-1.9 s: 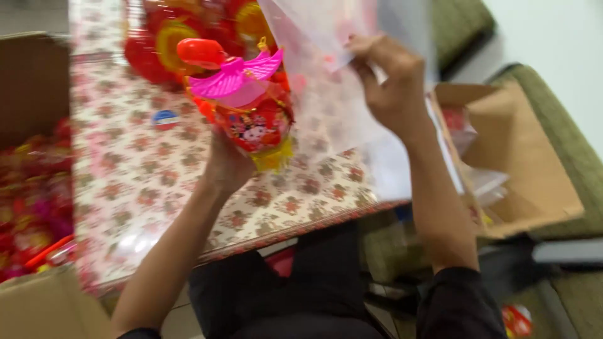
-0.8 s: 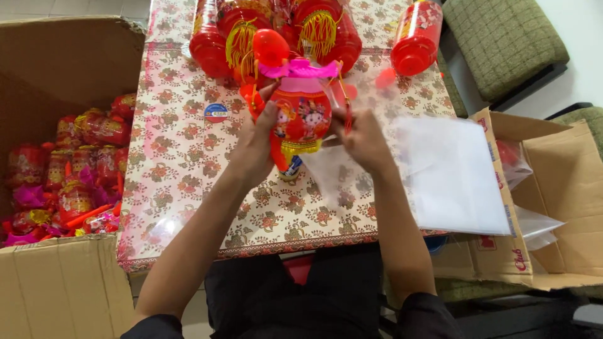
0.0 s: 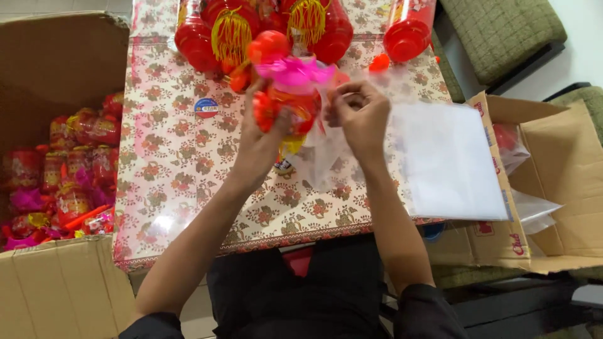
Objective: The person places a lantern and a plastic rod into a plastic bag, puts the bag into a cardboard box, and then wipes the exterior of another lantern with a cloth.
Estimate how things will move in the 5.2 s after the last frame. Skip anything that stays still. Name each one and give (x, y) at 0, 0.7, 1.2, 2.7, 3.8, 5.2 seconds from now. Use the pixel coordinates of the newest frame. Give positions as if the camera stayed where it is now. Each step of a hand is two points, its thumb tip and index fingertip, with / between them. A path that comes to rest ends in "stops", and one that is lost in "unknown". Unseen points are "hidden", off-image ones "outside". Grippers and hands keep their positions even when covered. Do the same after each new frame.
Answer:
small red lantern with pink roof: (292, 99) (310, 115) (317, 115) (352, 117) (378, 148) (473, 116)
clear plastic bag: (334, 137) (344, 140) (340, 128) (363, 101) (375, 130) (505, 101)
orange-red plastic lantern rod: (264, 111) (298, 132) (315, 111) (391, 112) (396, 166) (562, 84)
left hand: (288, 103)/(279, 83) (315, 141)/(298, 105) (307, 130)/(307, 98) (324, 123)/(326, 91) (352, 138)/(362, 133) unknown
right hand: (330, 96)/(334, 96) (328, 76)/(332, 76) (325, 66)/(326, 60) (366, 146)/(371, 117) (382, 157)/(391, 135) outside

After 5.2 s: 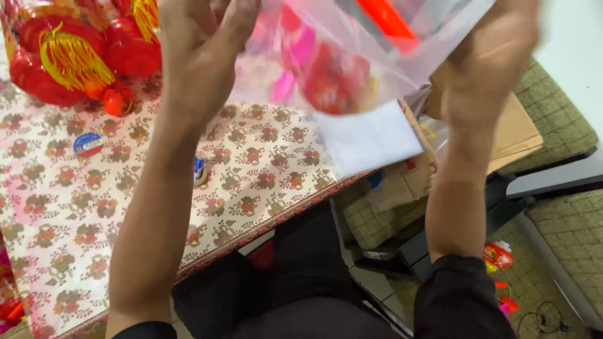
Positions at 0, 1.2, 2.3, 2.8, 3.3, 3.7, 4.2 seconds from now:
small red lantern with pink roof: (328, 75) (323, 140) (344, 121) (351, 140) (374, 162) (482, 153) (532, 49)
clear plastic bag: (349, 52) (341, 83) (352, 92) (342, 113) (375, 135) (497, 108) (523, 41)
orange-red plastic lantern rod: (386, 21) (347, 109) (364, 86) (361, 104) (391, 131) (512, 123) (550, 12)
right hand: (448, 18)/outside (405, 82)/(388, 85) (411, 89)/(406, 97) (414, 89)/(409, 88) (460, 130)/(460, 112) outside outside

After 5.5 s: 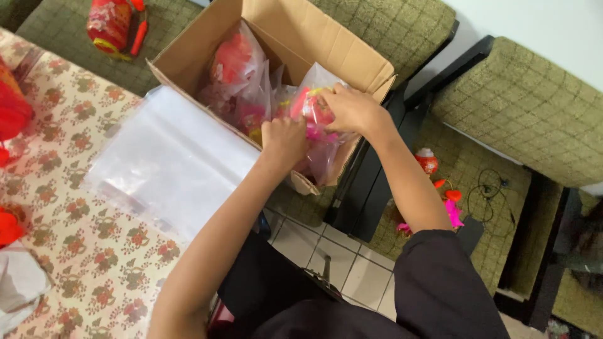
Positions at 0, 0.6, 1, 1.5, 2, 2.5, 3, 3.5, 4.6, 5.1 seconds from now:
clear plastic bag: (318, 122) (323, 110) stops
orange-red plastic lantern rod: (300, 102) (279, 113) (279, 113) (279, 113) (279, 113) (279, 113) (279, 113) (279, 113) hidden hidden
red cylindrical lantern: outside outside outside outside outside outside outside outside (65, 281) (35, 320)
orange-red tubular lantern handle: outside outside outside outside outside (46, 206) (68, 200) (83, 214) (129, 322) (117, 338)
small orange-red handle cap: hidden hidden hidden hidden hidden hidden (50, 209) (58, 217) outside outside
left hand: (305, 142)/(299, 121) (36, 274)/(25, 252) outside outside outside (67, 229)/(25, 218) (41, 217)/(30, 213) (48, 236)/(27, 233) outside outside
right hand: (323, 135)/(325, 105) (187, 250)/(176, 205) outside outside outside outside outside (13, 69)/(20, 87) outside/(77, 279) outside

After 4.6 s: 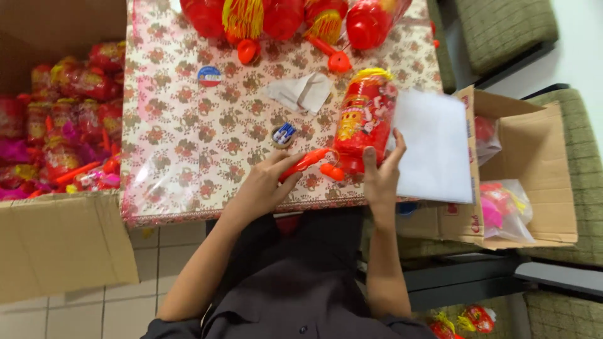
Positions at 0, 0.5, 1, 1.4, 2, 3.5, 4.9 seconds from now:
red cylindrical lantern: (365, 118) (361, 117) (390, 118) stops
orange-red tubular lantern handle: (300, 165) (292, 164) (285, 114) (280, 90) (276, 109) (279, 119) (272, 107)
small orange-red handle cap: (320, 153) (323, 167) hidden hidden hidden hidden (339, 74)
left hand: (301, 173)/(306, 151) (295, 174)/(299, 162) (289, 117)/(286, 106) (273, 63)/(268, 94) (261, 89)/(251, 111) (290, 126)/(282, 107) (276, 95)/(287, 100)
right hand: (366, 144)/(394, 127) (319, 168)/(330, 134) (312, 119)/(313, 100) (305, 87)/(308, 72) (307, 102)/(310, 88) (308, 98)/(307, 88) (339, 90)/(341, 82)

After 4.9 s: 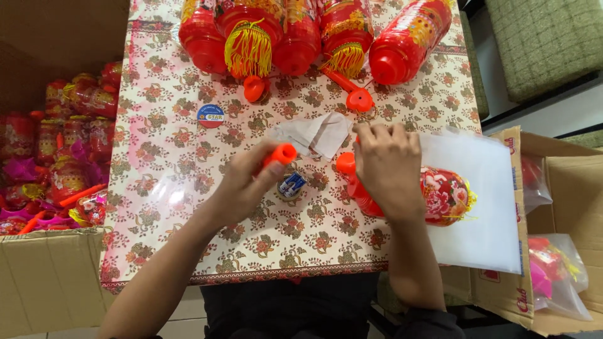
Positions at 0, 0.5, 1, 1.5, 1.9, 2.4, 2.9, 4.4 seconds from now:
orange-red tubular lantern handle: (278, 158) (295, 188) (297, 196) (289, 163) (294, 165) (273, 146) (270, 192) (269, 169)
small orange-red handle cap: (359, 140) (381, 129) stops
blue and white battery: (295, 186) (305, 180) (318, 172) (337, 162) (316, 166) hidden hidden hidden
blue and white battery: (289, 182) (289, 182) (289, 182) (289, 182) (289, 182) (289, 182) (294, 182) (276, 166)
left hand: (279, 161)/(293, 162) (295, 191)/(313, 182) (297, 199)/(313, 185) (294, 170)/(303, 152) (302, 174)/(311, 154) (280, 158)/(293, 142) (276, 196)/(289, 170) (280, 168)/(277, 177)
right hand: (357, 143)/(360, 132) (320, 158)/(325, 141) (302, 187)/(305, 182) (344, 161)/(356, 153) (316, 173)/(330, 172) (321, 161)/(318, 144) (293, 187)/(297, 170) (400, 128)/(398, 131)

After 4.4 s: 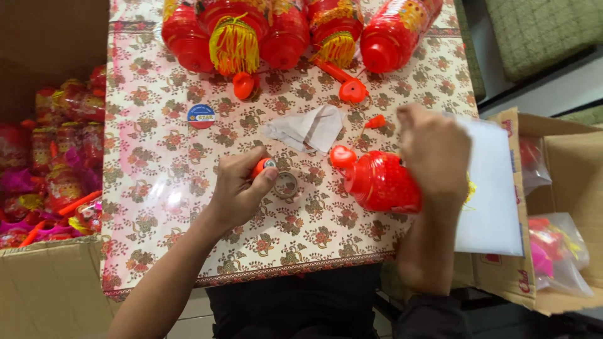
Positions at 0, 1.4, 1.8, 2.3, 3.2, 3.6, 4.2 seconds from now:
orange-red tubular lantern handle: (263, 169) (250, 145) (264, 150) (261, 163) (258, 178) (264, 171) (253, 180)
small orange-red handle cap: (376, 122) (275, 137) (279, 146) (271, 156) (268, 175) (282, 169) (274, 173)
blue and white battery: (270, 166) (269, 140) hidden hidden hidden hidden hidden
left hand: (274, 168)/(272, 177) (268, 152)/(261, 135) (271, 157)/(269, 128) (256, 158)/(257, 171) (256, 173)/(266, 183) (269, 174)/(278, 166) (254, 170)/(269, 189)
right hand: (394, 119)/(393, 121) (288, 140)/(280, 129) (292, 152)/(284, 142) (285, 164)/(273, 157) (274, 182)/(273, 173) (279, 179)/(277, 163) (277, 182)/(276, 172)

